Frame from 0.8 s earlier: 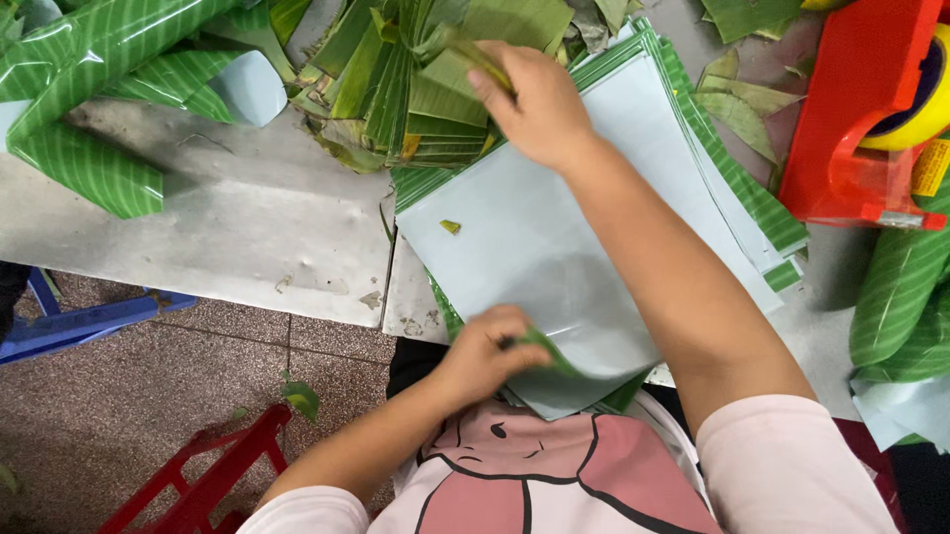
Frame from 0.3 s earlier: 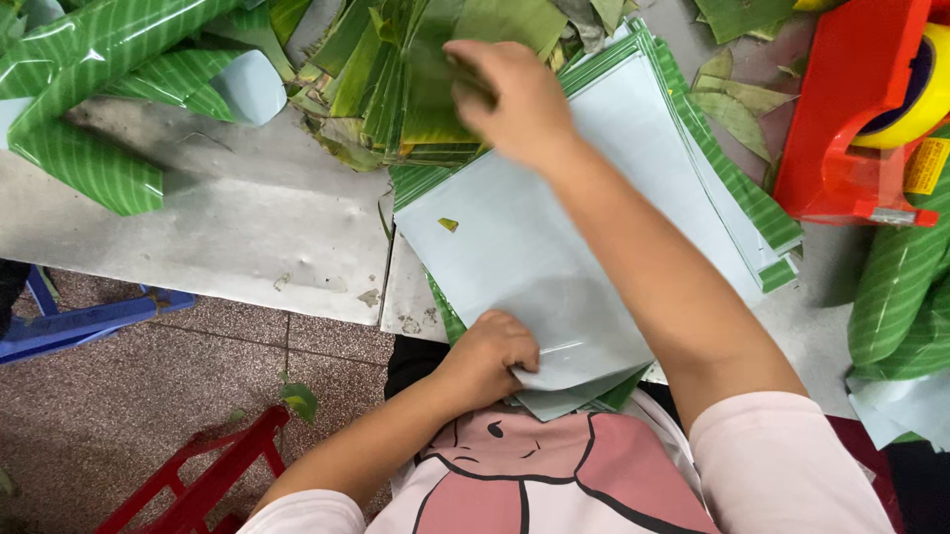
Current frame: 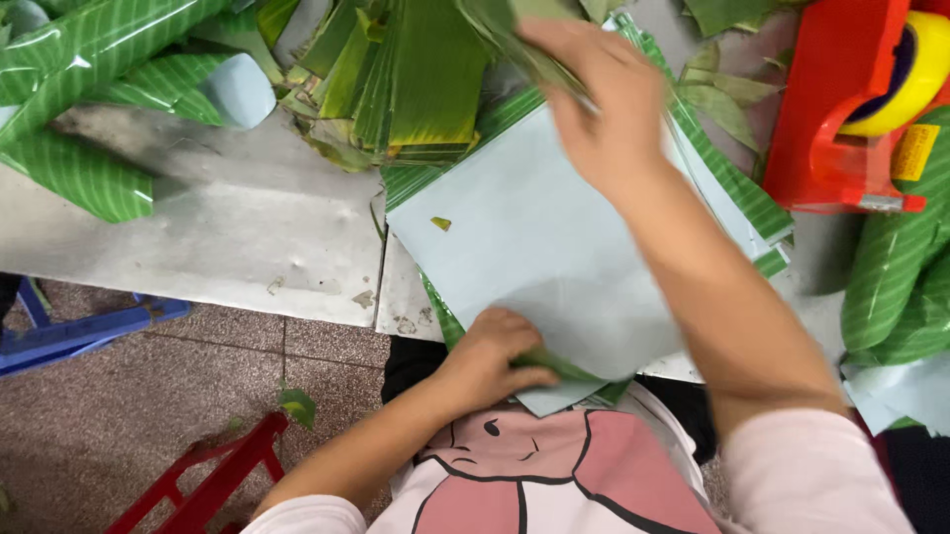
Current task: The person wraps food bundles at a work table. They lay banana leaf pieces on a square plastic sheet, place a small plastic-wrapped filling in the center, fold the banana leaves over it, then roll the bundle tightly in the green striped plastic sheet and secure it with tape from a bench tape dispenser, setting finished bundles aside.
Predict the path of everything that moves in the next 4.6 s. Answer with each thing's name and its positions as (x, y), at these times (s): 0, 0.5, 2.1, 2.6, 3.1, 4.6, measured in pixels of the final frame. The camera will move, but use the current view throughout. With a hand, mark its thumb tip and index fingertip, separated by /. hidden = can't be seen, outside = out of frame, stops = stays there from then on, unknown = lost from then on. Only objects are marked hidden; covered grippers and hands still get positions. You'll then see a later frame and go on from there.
green striped plastic wrapping sheet: (561, 234) (575, 229) (575, 229) (575, 229) (575, 229) (577, 258)
bunch of banana leaf pieces: (520, 44) (575, 263) (562, 287) (558, 286) (558, 284) (552, 201)
left hand: (543, 379)/(533, 360) (505, 367)/(519, 357) (508, 381)/(546, 356) (514, 377)/(541, 352) (521, 368)/(536, 354) (556, 283)/(557, 234)
right hand: (540, 69)/(526, 28) (577, 370)/(543, 335) unknown

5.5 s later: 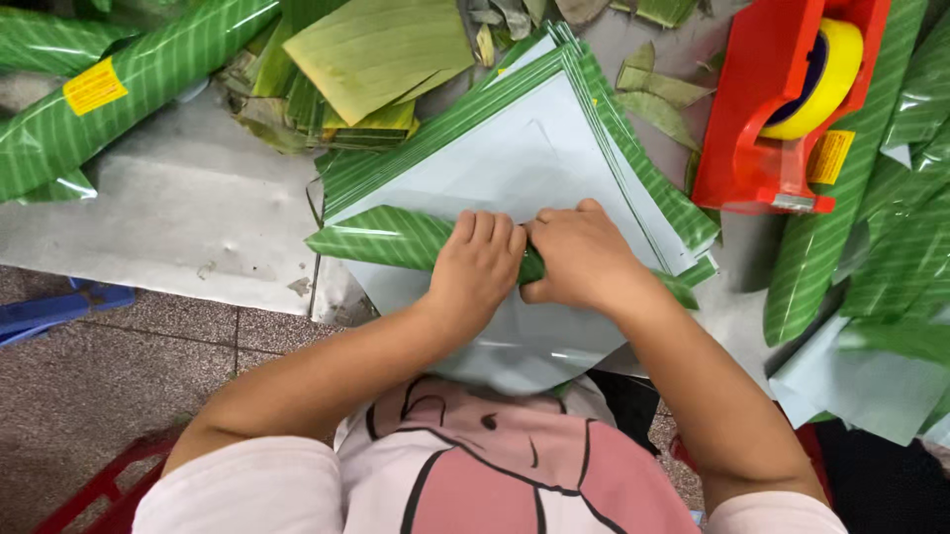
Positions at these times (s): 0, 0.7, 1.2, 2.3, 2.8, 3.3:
green striped plastic wrapping sheet: (508, 255) (584, 301) (586, 207) (534, 255) (571, 283) hidden
green striped plastic wrapping sheet: (508, 215) (508, 215) (508, 215) (508, 215) (508, 215) (516, 233)
left hand: (508, 256)/(510, 223) (548, 253)/(565, 230) (496, 318)/(508, 251) (526, 314)/(525, 230) (524, 293)/(545, 278) (472, 385)/(462, 367)
right hand: (535, 303)/(541, 259) (559, 260)/(561, 278) (826, 154)/(820, 163) (622, 318)/(622, 311) (560, 331)/(554, 290) (671, 193)/(709, 153)

